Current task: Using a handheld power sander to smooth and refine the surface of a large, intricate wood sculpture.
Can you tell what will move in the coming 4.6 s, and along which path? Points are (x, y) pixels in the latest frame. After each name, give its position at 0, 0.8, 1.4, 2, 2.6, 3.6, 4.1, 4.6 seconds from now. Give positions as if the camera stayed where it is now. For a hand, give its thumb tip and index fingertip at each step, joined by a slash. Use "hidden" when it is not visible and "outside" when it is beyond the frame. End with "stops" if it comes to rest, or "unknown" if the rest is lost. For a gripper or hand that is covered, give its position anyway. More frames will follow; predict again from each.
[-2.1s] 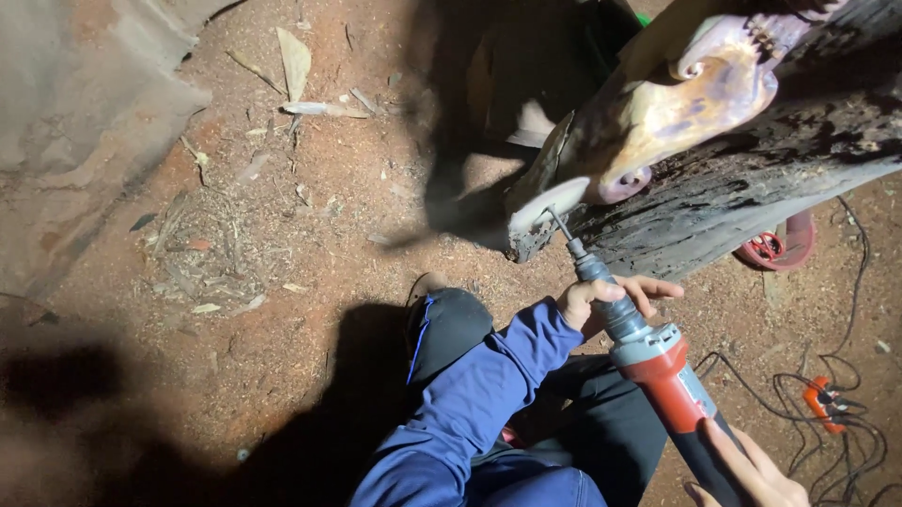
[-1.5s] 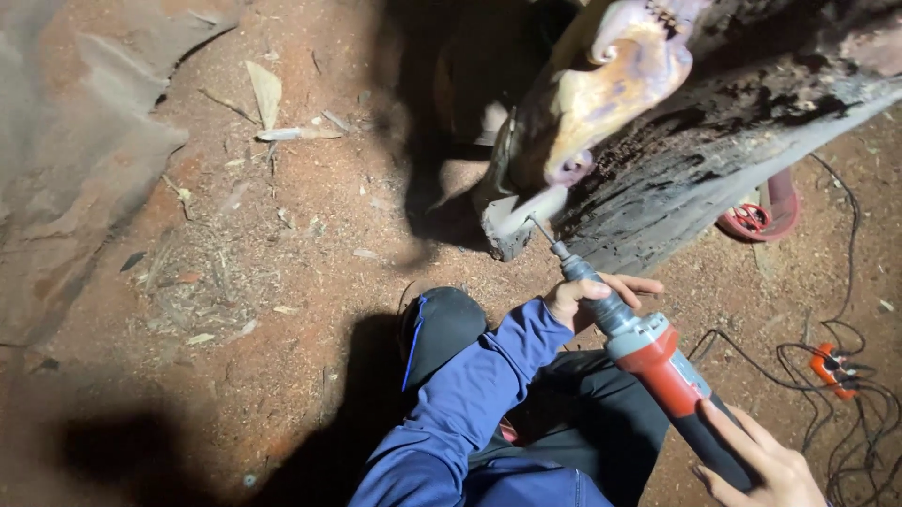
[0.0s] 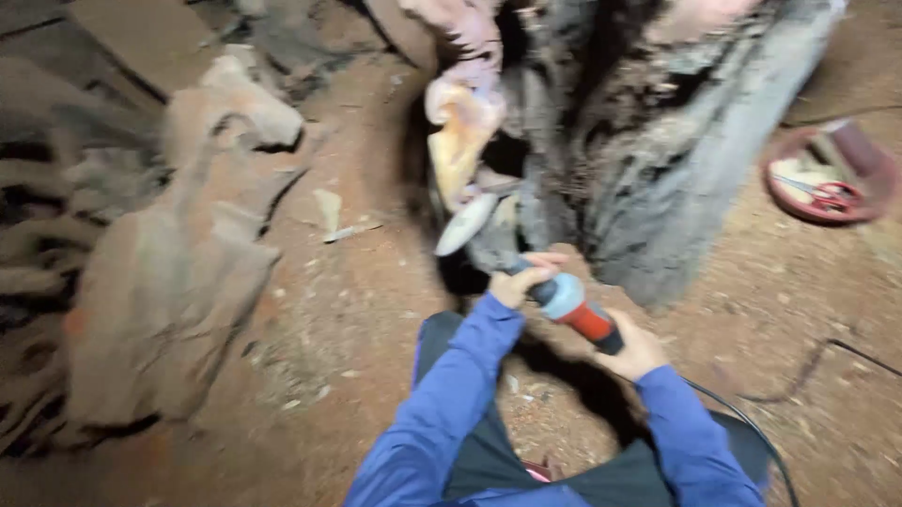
red and black corded disc sander: (567, 303) (541, 313) (532, 310) (538, 307) (521, 299) (511, 287) stops
left hand: (552, 273)/(556, 272) (510, 281)/(511, 287) (505, 290)/(507, 294) (531, 284)/(528, 281) (515, 275)/(513, 272) (510, 259)/(509, 258) stops
right hand: (592, 356)/(601, 308) (585, 361)/(576, 327) (566, 355)/(563, 323) (556, 349)/(561, 315) (533, 339)/(536, 307) (519, 331)/(525, 302) (514, 329)/(517, 295) (513, 327)/(518, 294)

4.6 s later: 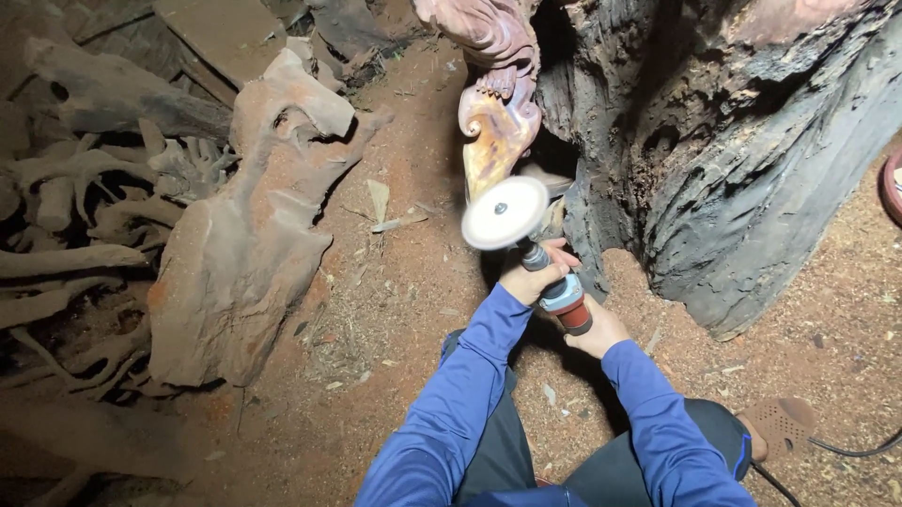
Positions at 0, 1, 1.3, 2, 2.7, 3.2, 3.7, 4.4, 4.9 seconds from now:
red and black corded disc sander: (564, 299) (539, 318) (549, 332) (566, 346) (573, 328) (558, 325) (566, 322) (567, 322) (551, 313)
left hand: (568, 269)/(564, 270) (520, 287)/(519, 290) (541, 272)/(536, 277) (577, 272)/(571, 257) (571, 245)/(562, 221) (537, 246)/(535, 246) (555, 242)/(552, 242) (554, 244)/(551, 246) (543, 228)/(520, 188)
right hand: (560, 339)/(570, 304) (572, 370)/(575, 336) (563, 400)/(582, 334) (566, 436)/(595, 353) (570, 415)/(599, 325) (571, 413)/(585, 321) (573, 408)/(596, 317) (579, 410)/(598, 319) (561, 405)/(588, 321)

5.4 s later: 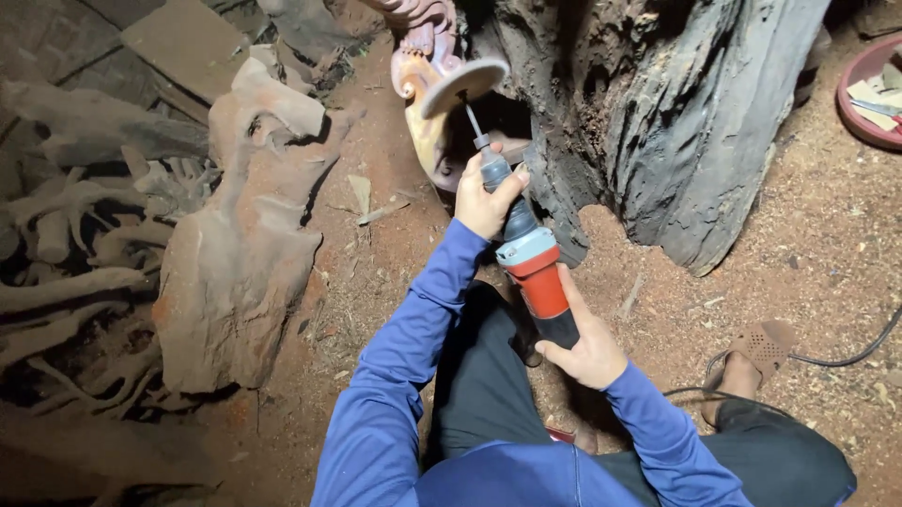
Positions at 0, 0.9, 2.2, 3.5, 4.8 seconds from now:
red and black corded disc sander: (530, 258) (528, 244) (526, 228) (513, 220) (522, 202)
left hand: (529, 176)/(503, 147) (519, 160)/(499, 130) (536, 138)/(519, 141) (515, 128)/(504, 133) (542, 116)/(519, 121)
right hand: (535, 343)/(563, 261) (539, 335)/(560, 250) (522, 323)/(558, 245) (517, 314)/(548, 232) (514, 299)/(552, 218)

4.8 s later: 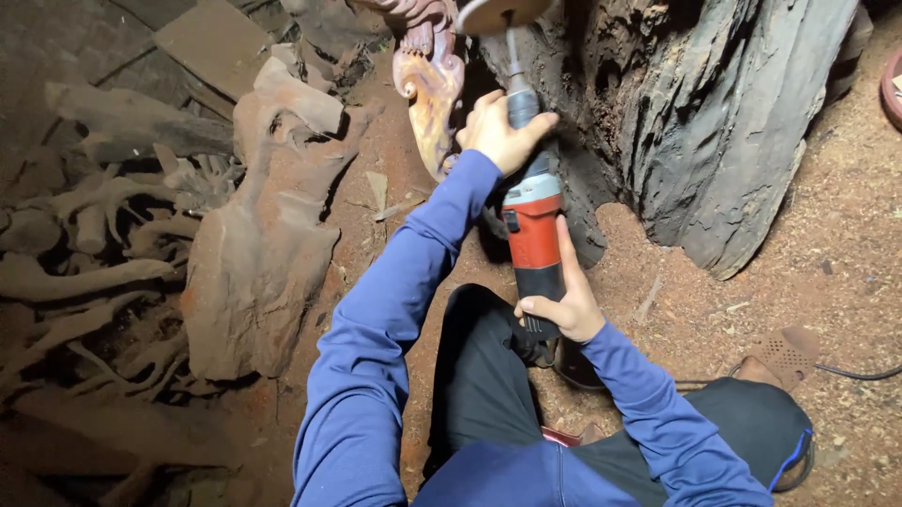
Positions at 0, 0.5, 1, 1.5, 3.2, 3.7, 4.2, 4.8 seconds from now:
red and black corded disc sander: (533, 201) (575, 230) (642, 212) (611, 149) (630, 356) (673, 312) (695, 244) (647, 129)
left hand: (553, 113)/(532, 118) (607, 168)/(585, 163) (611, 155)/(612, 165) (564, 122)/(581, 123) (630, 277)/(652, 295) (631, 251)/(666, 260) (620, 197)/(654, 197) (564, 116)/(599, 97)
right hand: (522, 299)/(563, 218) (560, 317)/(603, 242) (697, 294)/(674, 232) (681, 207)/(634, 146) unknown

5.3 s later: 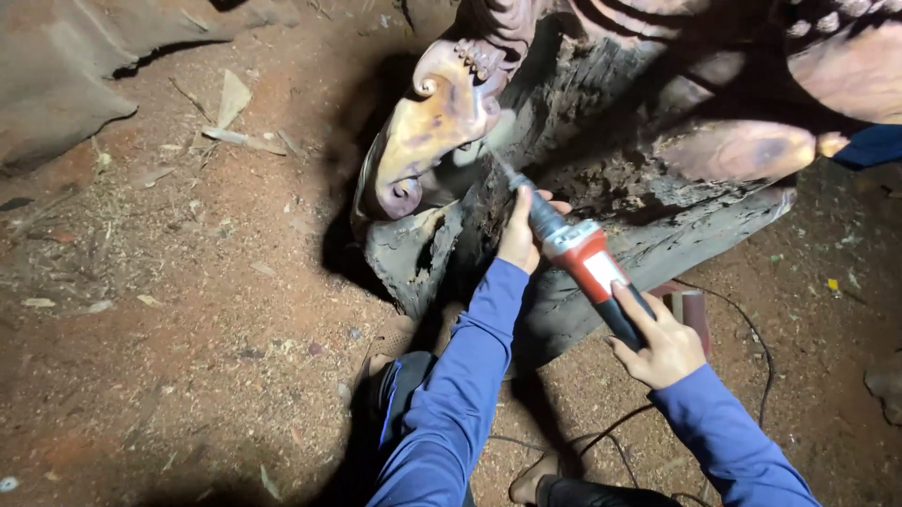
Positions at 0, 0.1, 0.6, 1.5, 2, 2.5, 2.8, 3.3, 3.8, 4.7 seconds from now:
red and black corded disc sander: (578, 245) (589, 245) (587, 251) (579, 254) (562, 253) (560, 265) (559, 269) (552, 263) (542, 267) (555, 277)
left hand: (525, 182)/(555, 190) (537, 181)/(564, 191) (559, 178)/(553, 193) (545, 189)/(521, 201) (525, 195)/(507, 211) (526, 210)/(514, 224) (537, 208)/(521, 216) (528, 207)/(506, 216) (513, 215)/(494, 228) (536, 219)/(513, 228)
right hand: (616, 341)/(620, 287) (622, 344)/(630, 289) (611, 347)/(625, 287) (604, 351)/(620, 285) (599, 351)/(605, 290) (590, 359)/(598, 297) (578, 355)/(593, 290) (571, 344)/(583, 281) (572, 352)/(574, 285) (576, 365)/(582, 298)

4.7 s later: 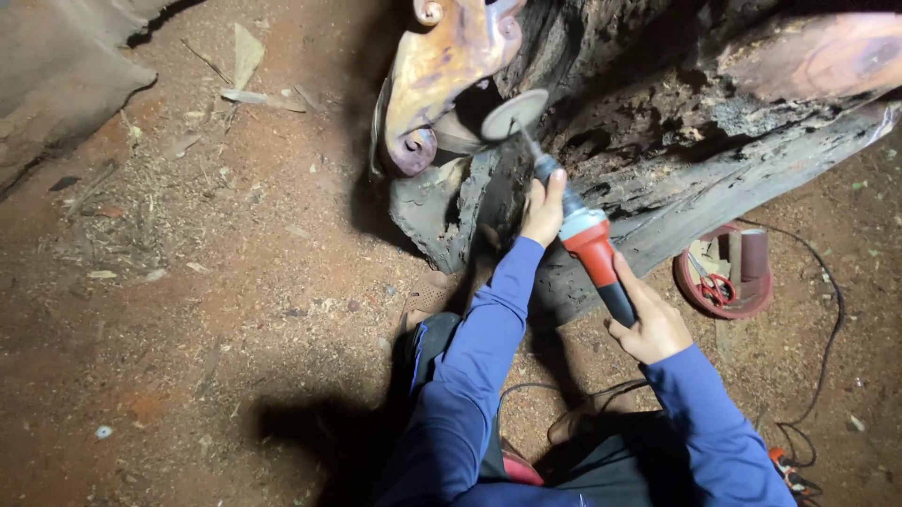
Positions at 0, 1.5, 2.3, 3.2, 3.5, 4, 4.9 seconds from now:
red and black corded disc sander: (585, 232) (577, 224) (579, 237) (577, 240) (581, 241) (577, 239) (584, 255)
left hand: (563, 169)/(538, 179) (551, 166)/(525, 174) (558, 178)/(531, 185) (565, 183)/(537, 189) (569, 182)/(538, 187) (560, 180)/(528, 182) (564, 198)/(538, 208)
right hand: (608, 327)/(616, 255) (608, 314)/(614, 244) (601, 329)/(611, 259) (594, 329)/(606, 263) (596, 326)/(610, 261) (593, 322)/(607, 258) (607, 343)/(614, 274)

